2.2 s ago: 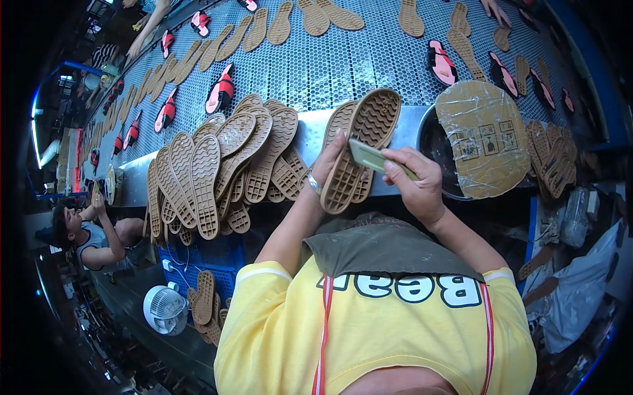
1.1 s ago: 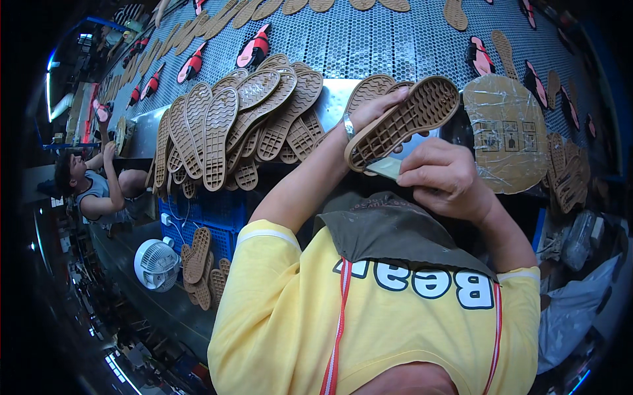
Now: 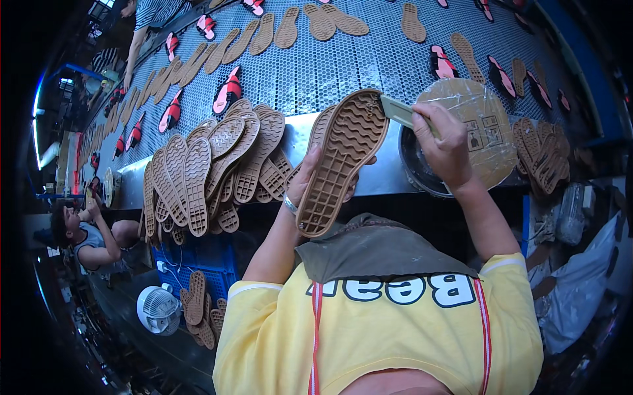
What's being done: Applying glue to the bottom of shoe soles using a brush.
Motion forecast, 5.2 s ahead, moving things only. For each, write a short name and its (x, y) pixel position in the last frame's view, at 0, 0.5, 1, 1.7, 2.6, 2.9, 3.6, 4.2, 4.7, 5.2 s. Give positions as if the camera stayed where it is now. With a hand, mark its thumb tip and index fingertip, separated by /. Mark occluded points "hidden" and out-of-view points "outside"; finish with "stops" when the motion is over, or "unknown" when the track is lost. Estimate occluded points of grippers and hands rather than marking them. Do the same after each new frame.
pale green glue brush: (402, 113) (366, 137) (368, 153) (344, 160) (405, 99) (388, 99) (383, 106) (369, 153) (371, 131) (370, 130)
tan rubber shoe sole: (342, 161) (345, 122) (346, 125) (347, 133) (354, 149) (355, 150) (360, 146) (369, 142) (356, 143) (358, 134)
left hand: (311, 140)/(352, 135) (323, 103)/(351, 102) (322, 106)/(355, 102) (322, 109)/(358, 106) (324, 125)/(365, 125) (327, 128)/(368, 131) (331, 122)/(373, 125) (340, 116)/(378, 120) (327, 122)/(364, 130) (331, 114)/(365, 116)
right hand: (418, 113)/(417, 109) (380, 136)/(380, 137) (396, 136)/(391, 133) (375, 175)/(367, 163) (421, 103)/(418, 97) (408, 115)/(406, 104) (404, 123)/(398, 112) (392, 146)/(388, 141) (388, 152)/(387, 142) (387, 152)/(386, 140)

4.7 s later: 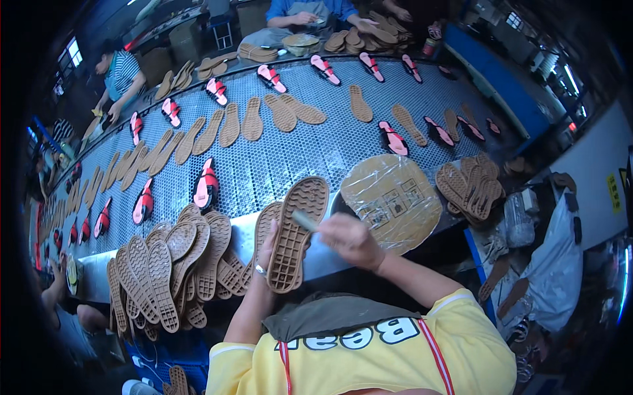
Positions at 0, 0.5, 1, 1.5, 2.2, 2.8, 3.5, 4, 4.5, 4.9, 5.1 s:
pale green glue brush: (308, 222) (306, 221) (324, 183) (290, 261) (339, 199) (375, 244) (365, 247) (320, 77) (408, 272) (435, 278) (417, 262)
tan rubber shoe sole: (297, 233) (298, 226) (306, 219) (307, 216) (303, 221) (325, 134) stops
left hand: (270, 219)/(302, 220) (272, 211)/(301, 208) (276, 199)/(311, 200) (281, 199)/(312, 201) (283, 202)/(311, 206) (284, 201)/(287, 196) (286, 262)/(278, 237) (283, 267)/(276, 245) (277, 259)/(267, 234) (265, 253)/(253, 227) (267, 265)/(255, 230)
right hand: (324, 237)/(322, 229) (324, 237)/(321, 228) (341, 191)/(336, 181) (316, 255)/(305, 248) (352, 205)/(349, 195) (395, 240)/(387, 235) (383, 225)/(370, 230) (311, 39)/(302, 45) (398, 249)/(383, 247) (438, 254)/(422, 251) (418, 239)/(400, 238)

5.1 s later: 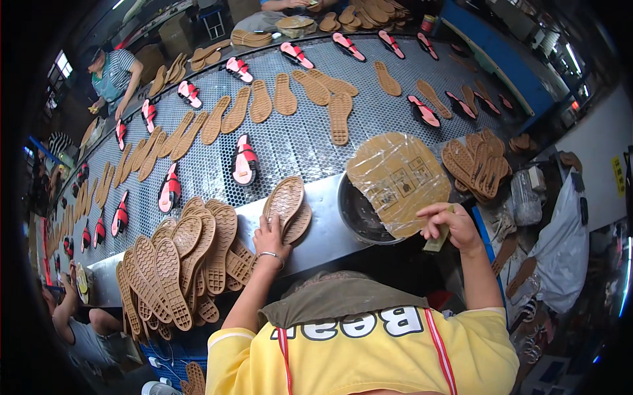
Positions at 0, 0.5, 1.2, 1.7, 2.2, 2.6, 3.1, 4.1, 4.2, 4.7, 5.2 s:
pale green glue brush: (436, 238) (324, 152) hidden hidden (297, 119) hidden hidden hidden hidden (253, 187) (245, 232)
small stack of tan soles: (282, 212) (281, 225) (250, 233) stops
tan rubber shoe sole: (312, 88) (312, 88) (313, 90) (298, 74) (265, 102) (269, 98) (265, 87) (164, 221) (165, 225) (166, 263) (155, 298)
left hand: (288, 248)/(275, 214) (287, 258)/(280, 227) (238, 249)/(240, 246) (231, 236)/(233, 238) (226, 241)/(228, 237) (228, 238)/(230, 235) (223, 245)/(224, 241) (164, 228)/(173, 217) (164, 231)/(171, 218) (165, 271)/(176, 260) (157, 305)/(163, 289)
right hand: (436, 216)/(419, 215) (321, 155)/(321, 145) (328, 112)/(329, 112) (305, 90)/(308, 90) (268, 130)/(273, 121) (274, 131)/(278, 119) (272, 101)/(275, 98) (276, 32)/(271, 18) (268, 11)/(267, 5) (234, 222)/(231, 220) (233, 269)/(228, 267)

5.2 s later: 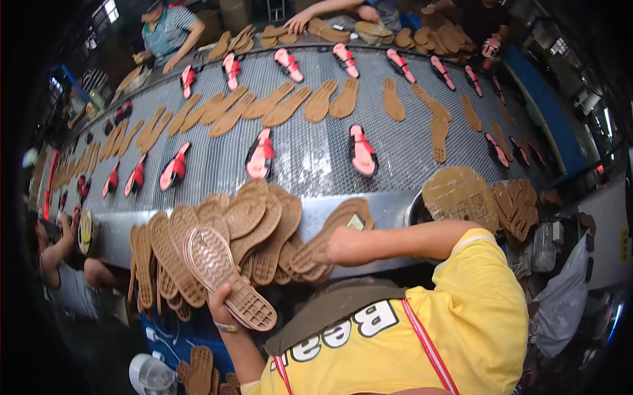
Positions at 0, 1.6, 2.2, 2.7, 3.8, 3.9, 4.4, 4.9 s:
pale green glue brush: (356, 224) hidden (316, 106) (304, 81) hidden hidden hidden (270, 96)
tan rubber shoe sole: (228, 278) (282, 86) (171, 205) (169, 226) (193, 135) (206, 147) (158, 197) (155, 225)
tan rubber shoe sole: (344, 99) (344, 99) (290, 112) (263, 90) (209, 119) (193, 117) (173, 187) (173, 223)
tan rubber shoe sole: (320, 101) (320, 101) (320, 101) (254, 104) (204, 109) (196, 121) (165, 184) (165, 222)
pair of tan rubber soles: (277, 104) (277, 104) (277, 104) (277, 104) (277, 104) (277, 104) (277, 104) (237, 121)
left hand: (225, 286)/(233, 267) (273, 151)/(242, 120) (172, 199)/(169, 196) (177, 232)/(172, 222) (214, 141)/(205, 136) (215, 136)/(206, 128) (168, 202)/(185, 195) (166, 234)/(176, 221)
right hand: (332, 259)/(325, 256) (296, 75)/(298, 70) (293, 114)/(285, 110) (278, 96)/(278, 94) (208, 112)/(212, 112) (193, 115)/(198, 117) (264, 113)/(260, 108) (254, 116)/(246, 110)

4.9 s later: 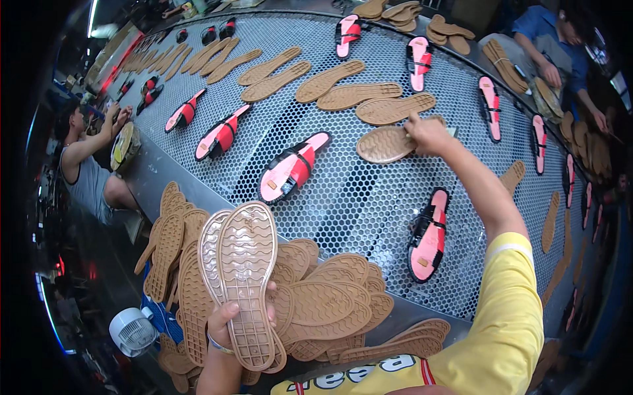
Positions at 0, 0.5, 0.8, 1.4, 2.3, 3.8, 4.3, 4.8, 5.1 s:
pale green glue brush: (450, 131) (445, 134) hidden hidden (335, 86) hidden hidden hidden (454, 373)
tan rubber shoe sole: (215, 267) (211, 276) (227, 267) (161, 301) hidden hidden hidden hidden hidden
tan rubber shoe sole: (248, 284) (249, 289) (269, 266) (183, 280) (187, 242) hidden hidden hidden hidden
tan rubber shoe sole: (235, 286) (233, 294) (234, 290) (169, 307) hidden hidden hidden hidden hidden
pair of tan rubber soles: (398, 140) (390, 146) (388, 141) (230, 316) stops
tan rubber shoe sole: (358, 96) (358, 96) (358, 96) (358, 96) (358, 96) (255, 79) (334, 284) (333, 320) (333, 320)
tan rubber shoe sole: hidden hidden hidden hidden hidden (161, 227) (170, 209) (124, 200) (142, 280)
left hand: (232, 303)/(252, 267) (233, 310)/(251, 272) (262, 294)/(268, 263) (165, 310)/(171, 265) (185, 282)/(163, 250) (178, 279)/(158, 248) (169, 240)/(160, 223) (136, 231)/(112, 213) (160, 287)/(162, 272)
right hand: (417, 141)/(411, 126) (422, 151)/(415, 134) (403, 150)/(406, 143) (320, 292)/(330, 273) (304, 97)/(301, 94) (280, 85)/(277, 73) (331, 309)/(357, 292) (390, 346)/(389, 337) (474, 370)/(465, 366)

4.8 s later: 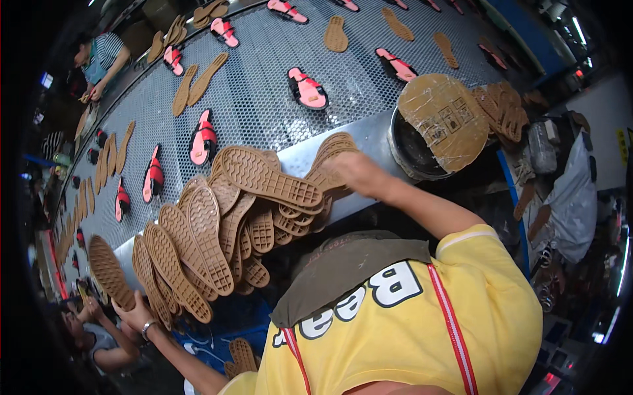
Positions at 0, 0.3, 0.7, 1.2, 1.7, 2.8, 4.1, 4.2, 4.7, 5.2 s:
pale green glue brush: hidden (422, 150) (412, 145) (411, 147) (411, 130) (380, 108) (329, 180) (327, 186) (351, 164) (404, 146)
tan rubber shoe sole: (112, 273) (141, 281) (357, 168) (378, 155) (340, 156) (347, 158) (322, 136) (324, 137) (341, 153) (308, 166)
left hand: (135, 291)/(112, 295) (153, 273)/(153, 269) (362, 169)/(357, 161) (380, 157)/(379, 151) (317, 148)/(346, 148) (338, 158)/(343, 145) (307, 115)/(331, 118) (309, 114)/(333, 116) (328, 125)/(350, 131) (281, 150)/(312, 146)
right hand: (330, 166)/(332, 169) (430, 130)/(422, 138) (419, 151)/(416, 144) (419, 152)/(416, 143) (431, 130)/(421, 124) (395, 105)/(387, 100) (352, 182)/(342, 173) (353, 187)/(342, 177) (376, 159)/(373, 157) (413, 147)/(410, 141)

